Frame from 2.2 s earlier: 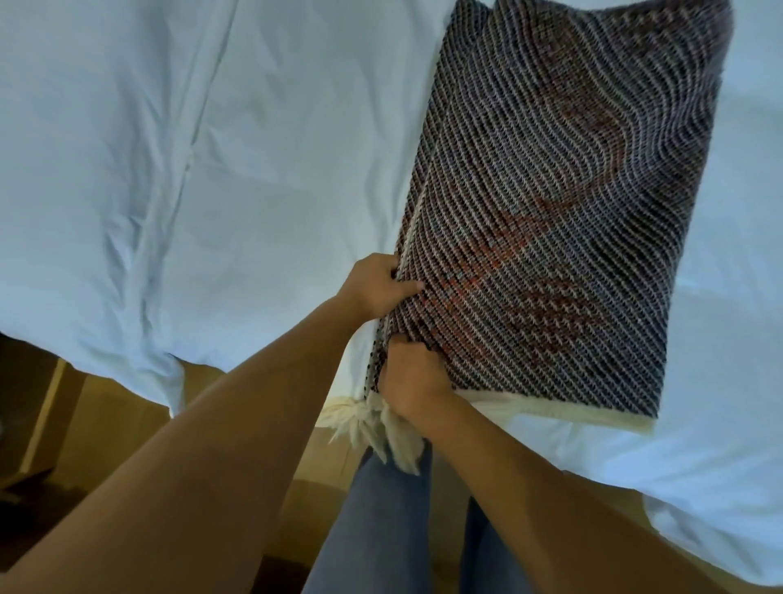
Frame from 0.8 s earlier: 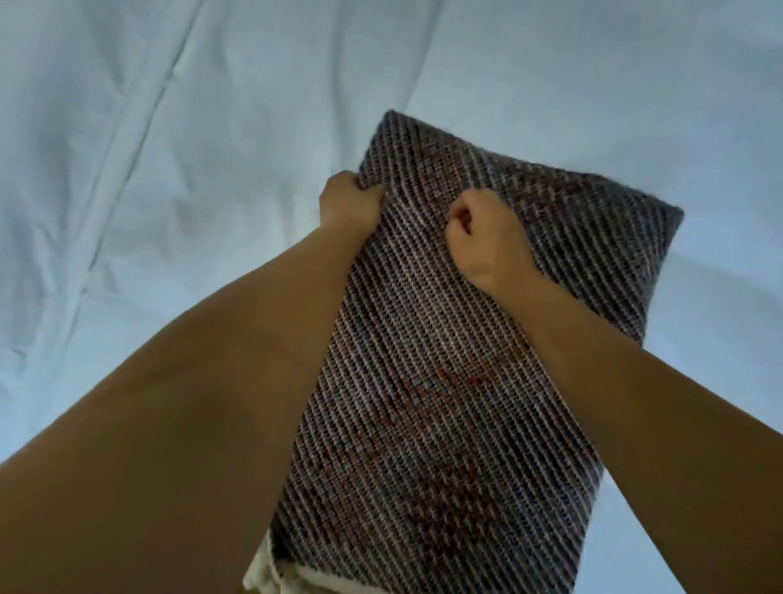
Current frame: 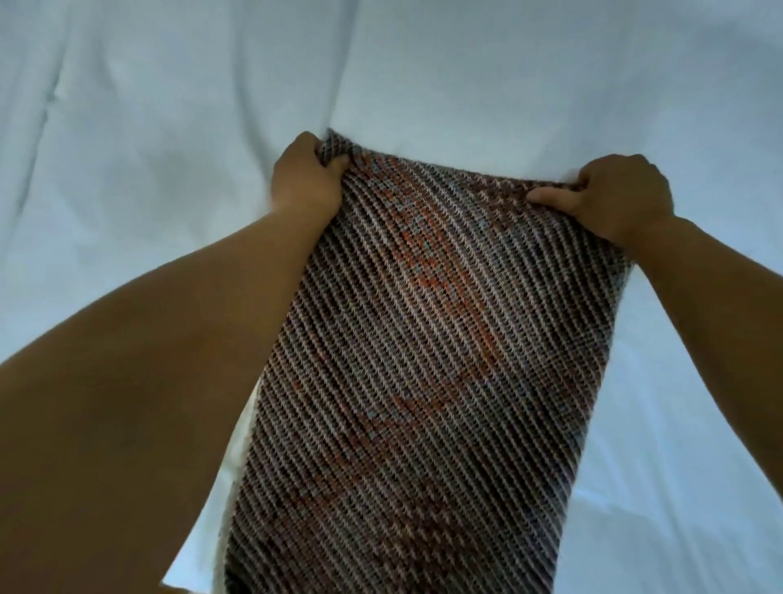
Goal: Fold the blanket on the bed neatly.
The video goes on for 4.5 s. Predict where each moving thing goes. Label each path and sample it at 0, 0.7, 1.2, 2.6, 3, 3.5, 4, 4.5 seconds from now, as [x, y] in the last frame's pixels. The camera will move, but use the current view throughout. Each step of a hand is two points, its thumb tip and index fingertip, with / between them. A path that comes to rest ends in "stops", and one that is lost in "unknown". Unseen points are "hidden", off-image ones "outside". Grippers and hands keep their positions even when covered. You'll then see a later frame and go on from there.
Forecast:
dark woven blanket with orange pattern: [434, 374] [438, 383] [438, 383] [435, 371] [431, 361] [416, 505] outside [399, 573]
left hand: [339, 147]/[321, 159] [395, 257]/[373, 205] [356, 417]/[329, 364] [391, 203]/[314, 157] [376, 181]/[340, 174] [271, 338]/[237, 334] outside outside
right hand: [519, 192]/[570, 209] [504, 279]/[540, 237] [409, 421]/[437, 372] [550, 267]/[616, 222] [569, 219]/[633, 193] [696, 418]/[715, 410] outside outside

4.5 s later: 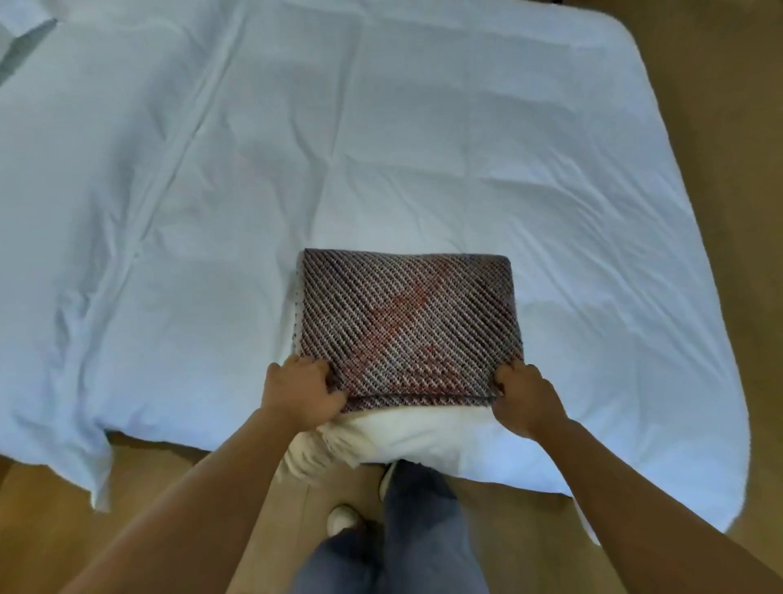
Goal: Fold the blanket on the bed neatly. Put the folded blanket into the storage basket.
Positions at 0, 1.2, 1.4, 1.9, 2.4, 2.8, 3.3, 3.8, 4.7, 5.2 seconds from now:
dark woven blanket with orange pattern: [410, 328] [411, 324] [411, 324] [411, 324] [409, 329] [486, 343] outside hidden hidden hidden
left hand: [341, 390]/[322, 379] [365, 303]/[338, 273] [346, 298]/[310, 270] [354, 357]/[326, 324] [349, 312]/[320, 314] [408, 293]/[370, 270] outside unknown
right hand: [498, 396]/[500, 387] [431, 304]/[447, 274] [449, 303]/[481, 281] [444, 362]/[454, 331] [468, 309]/[483, 316] [581, 344]/[600, 339] unknown

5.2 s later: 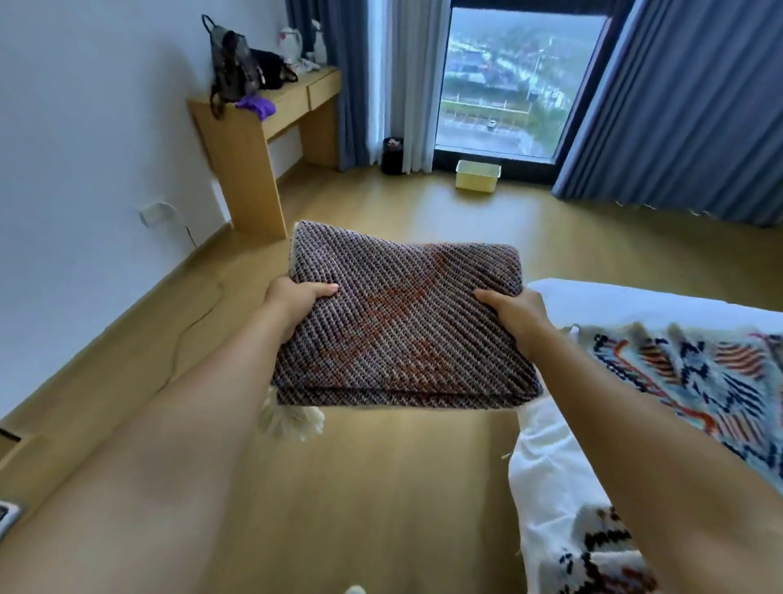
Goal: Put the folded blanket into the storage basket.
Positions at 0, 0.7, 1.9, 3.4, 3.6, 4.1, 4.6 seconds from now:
dark woven blanket with orange pattern: [407, 318] [475, 211] [501, 140] [484, 169] [480, 189] [473, 221] [472, 227]
left hand: [341, 284]/[316, 282] [446, 155]/[427, 161] [488, 89]/[476, 96] [474, 123]/[471, 124] [469, 145]/[466, 146] [463, 170]/[461, 171] [475, 174]/[475, 165]
right hand: [472, 290]/[482, 290] [518, 164]/[528, 173] [529, 88]/[535, 95] [501, 126]/[504, 128] [496, 146]/[498, 148] [487, 174]/[491, 174] [479, 175]/[478, 168]

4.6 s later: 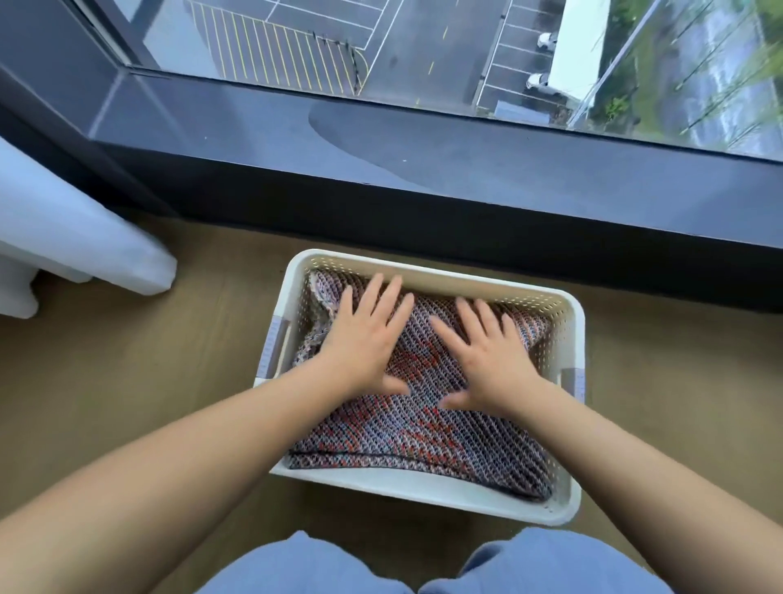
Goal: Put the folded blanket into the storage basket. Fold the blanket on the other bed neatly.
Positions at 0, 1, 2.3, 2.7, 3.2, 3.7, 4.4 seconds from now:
left hand: [412, 386]/[411, 288] [384, 429]/[371, 330] unknown
right hand: [432, 403]/[435, 308] [450, 458]/[454, 352] unknown

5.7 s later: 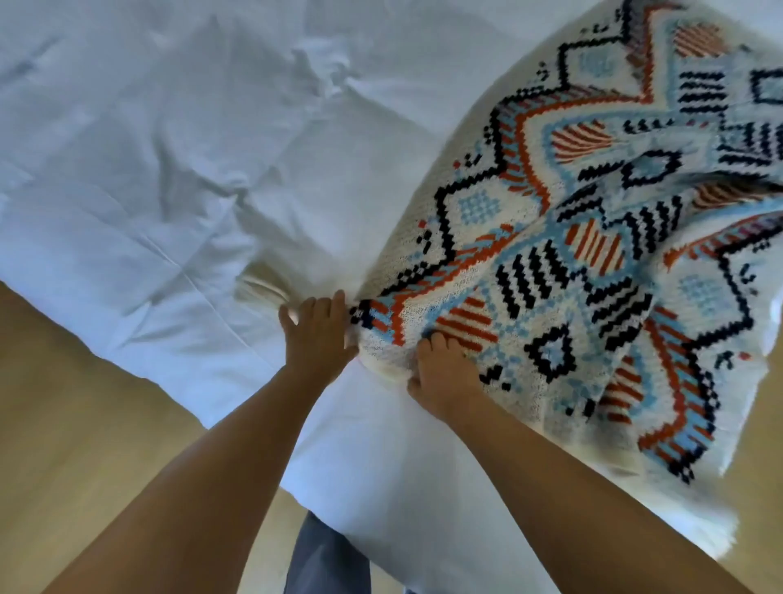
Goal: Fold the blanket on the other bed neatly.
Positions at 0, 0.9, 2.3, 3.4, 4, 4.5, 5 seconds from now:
cream blanket with colorful geometric pattern: [618, 214] [586, 230] [584, 249] [619, 233] stops
left hand: [351, 340]/[339, 298] [284, 338]/[298, 262] [550, 555]/[548, 530] outside outside outside outside
right hand: [412, 368]/[421, 338] [319, 388]/[328, 364] [575, 593]/[570, 593] outside outside outside outside

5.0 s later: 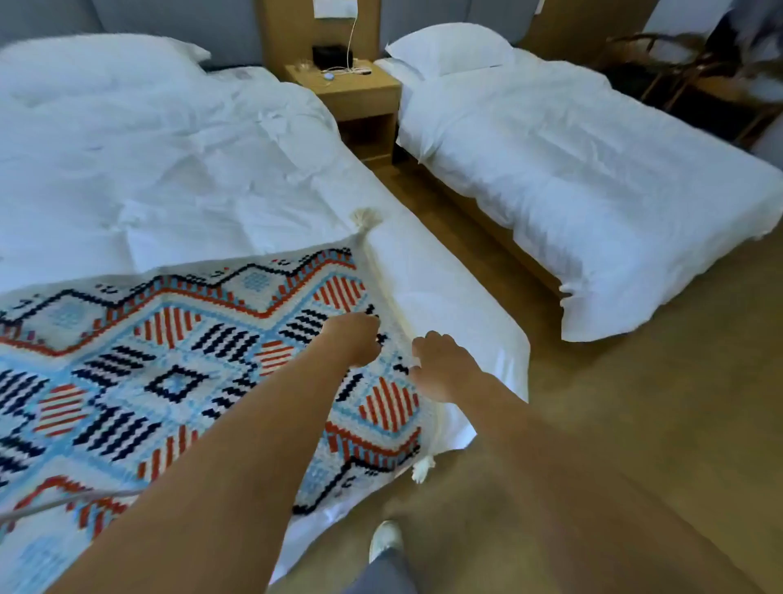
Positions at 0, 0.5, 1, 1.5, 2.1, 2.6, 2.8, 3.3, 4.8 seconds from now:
cream blanket with colorful geometric pattern: [174, 383] [174, 383] [174, 383] [174, 383] [193, 382] [203, 352] [208, 336] [209, 337] [242, 318]
left hand: [376, 338]/[369, 326] [443, 260]/[428, 257] [410, 275]/[403, 281] [406, 312]/[377, 320] [400, 309]/[394, 303] [371, 251]/[369, 254] [365, 234]/[361, 237] [362, 235]/[355, 237] [474, 340]/[472, 342]
right hand: [414, 361]/[416, 347] [487, 252]/[477, 247] [452, 237]/[438, 238] [407, 268]/[394, 269] [357, 248]/[349, 257] [342, 196]/[337, 202] [340, 182]/[338, 189] [347, 199]/[336, 202] [447, 321]/[455, 319]

